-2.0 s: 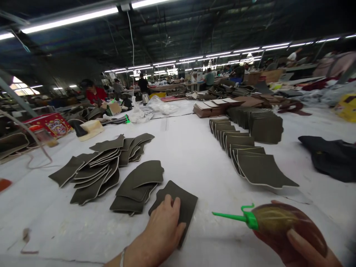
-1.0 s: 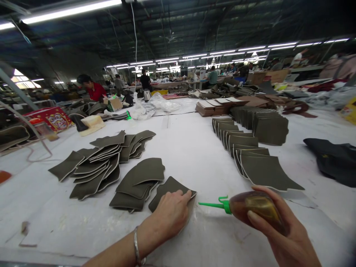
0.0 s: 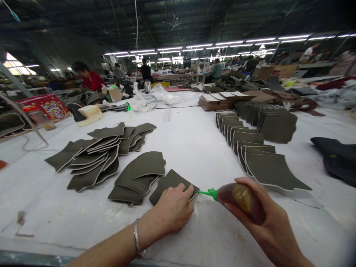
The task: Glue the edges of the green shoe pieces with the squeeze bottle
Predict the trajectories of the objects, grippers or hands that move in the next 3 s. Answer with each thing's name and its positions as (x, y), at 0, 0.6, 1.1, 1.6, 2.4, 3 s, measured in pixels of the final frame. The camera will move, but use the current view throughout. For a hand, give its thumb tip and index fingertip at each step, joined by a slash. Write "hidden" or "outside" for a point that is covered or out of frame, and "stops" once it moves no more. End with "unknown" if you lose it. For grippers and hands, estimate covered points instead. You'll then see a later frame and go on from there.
glue squeeze bottle with green nozzle: (238, 200) (241, 199) (235, 214) (235, 217) (232, 224) (241, 207)
right hand: (230, 201)/(237, 183) (232, 200)/(239, 183) (228, 210)/(232, 190) (228, 216)/(232, 196) (227, 222)/(230, 201) (233, 208)/(241, 190)

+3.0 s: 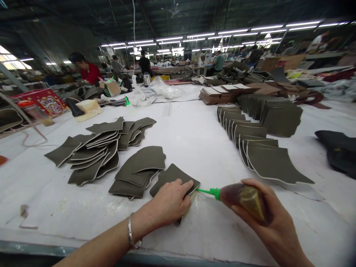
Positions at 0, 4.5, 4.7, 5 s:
glue squeeze bottle with green nozzle: (243, 200) hidden (258, 200) (239, 196)
green shoe piece: (175, 185) (297, 203) stops
green shoe piece: (150, 158) (177, 180) stops
left hand: (187, 194)/(195, 185) (188, 191)/(196, 185) (186, 189)/(201, 179) (191, 189)/(202, 180)

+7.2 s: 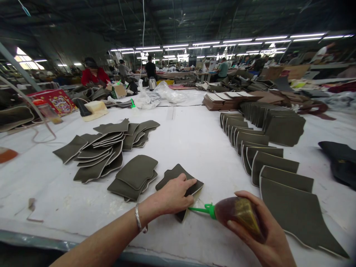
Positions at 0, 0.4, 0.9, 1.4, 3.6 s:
glue squeeze bottle with green nozzle: (238, 215) (240, 216) (235, 224) (245, 208) hidden
green shoe piece: (179, 185) (180, 185) (181, 184) (182, 183) outside
left hand: (189, 197)/(197, 180) (190, 197)/(198, 181) (190, 196)/(199, 180) (190, 196)/(199, 180) (311, 239)/(316, 245)
right hand: (229, 218)/(234, 198) (231, 218)/(238, 198) (232, 219)/(237, 199) (237, 212)/(244, 194) unknown

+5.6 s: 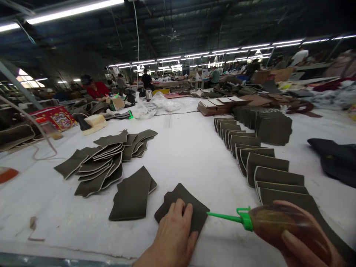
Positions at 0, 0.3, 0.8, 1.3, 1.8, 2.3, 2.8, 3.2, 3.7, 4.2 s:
glue squeeze bottle with green nozzle: hidden (287, 232) (271, 225) (235, 204) (226, 201) (230, 203) (231, 202) (228, 218) stops
green shoe piece: (181, 208) (182, 207) (172, 198) stops
left hand: (190, 230)/(192, 206) (191, 236)/(192, 211) (187, 208)/(189, 203) (183, 202)/(193, 195) (185, 205)/(195, 197) (184, 207)/(196, 195) stops

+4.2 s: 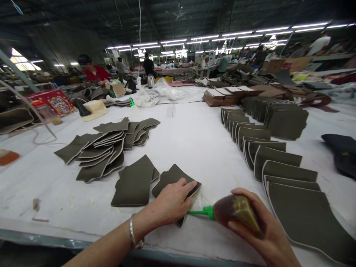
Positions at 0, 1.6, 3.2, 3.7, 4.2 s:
glue squeeze bottle with green nozzle: (235, 214) hidden hidden hidden (263, 198)
green shoe piece: (176, 186) (184, 179) (207, 118) stops
green shoe piece: (133, 183) (133, 183) (143, 178) (107, 191) (184, 182)
green shoe piece: (156, 174) hidden hidden (141, 174) (140, 177)
left hand: (189, 198)/(199, 184) (173, 174)/(170, 171) (149, 182)/(142, 162) (120, 186)/(131, 182) (191, 190)/(199, 184)

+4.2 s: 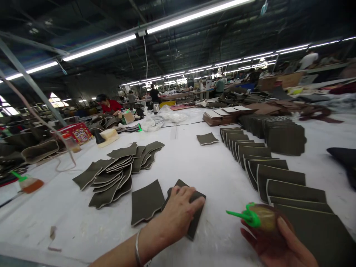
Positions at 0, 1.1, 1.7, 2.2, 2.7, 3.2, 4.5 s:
glue squeeze bottle with green nozzle: (266, 222) (262, 219) (235, 213) (240, 204) (238, 214) (238, 219) (240, 216)
left hand: (192, 214)/(200, 208) (195, 207)/(203, 201) (196, 209)/(201, 206) (197, 210)/(202, 200) stops
right hand: (276, 215)/(264, 208) (254, 224)/(267, 199) (226, 215)/(231, 195) (231, 206)/(238, 190) (230, 213)/(237, 197) (231, 224)/(236, 206) (233, 219)/(238, 201)

